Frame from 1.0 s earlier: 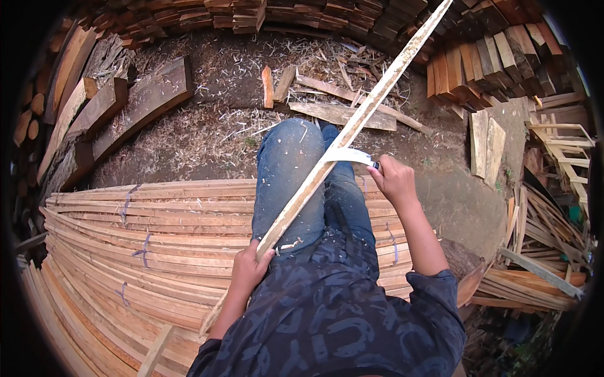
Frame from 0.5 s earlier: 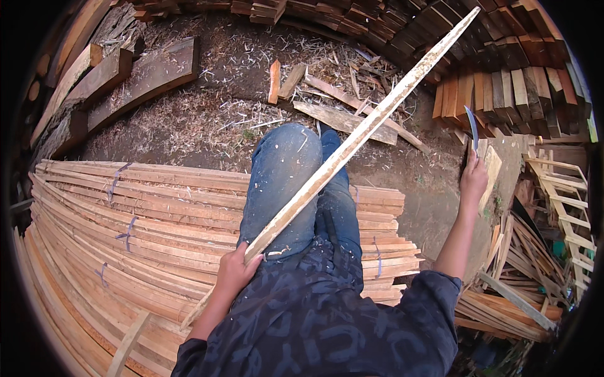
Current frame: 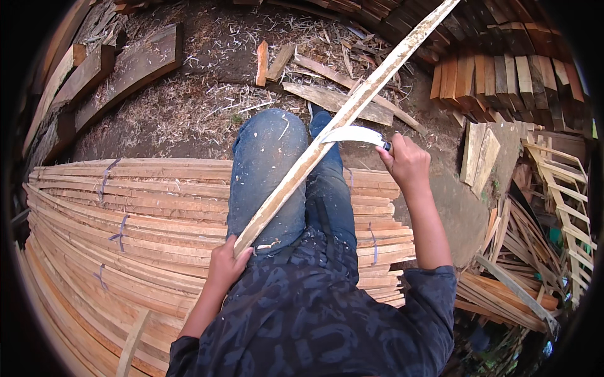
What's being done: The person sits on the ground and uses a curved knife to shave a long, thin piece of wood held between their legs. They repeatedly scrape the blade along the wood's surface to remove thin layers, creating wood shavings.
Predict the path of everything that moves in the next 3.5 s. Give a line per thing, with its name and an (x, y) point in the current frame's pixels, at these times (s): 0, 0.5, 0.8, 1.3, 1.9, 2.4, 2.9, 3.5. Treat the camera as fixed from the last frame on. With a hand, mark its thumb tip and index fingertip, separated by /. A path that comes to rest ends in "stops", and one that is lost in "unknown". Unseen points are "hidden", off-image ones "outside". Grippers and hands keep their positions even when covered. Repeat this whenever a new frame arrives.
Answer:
long thin wooden stick: (332, 132) (328, 124) (325, 125) (322, 120) (318, 98) (321, 88) (331, 83) (322, 93)
curved knife with dark handle: (362, 135) (467, 121) (359, 116) (343, 121) (370, 98) (384, 73) (369, 67) (358, 84)
left hand: (251, 250)/(238, 244) (247, 250)/(234, 243) (246, 250)/(234, 245) (244, 250)/(233, 245) (236, 248)/(229, 245) stops
right hand: (375, 148)/(397, 150) (465, 142)/(464, 152) (373, 133)/(390, 134) (363, 135)/(383, 136) (373, 127)/(381, 130) (384, 111)/(377, 103) (388, 98)/(380, 102) (368, 132)/(365, 124)

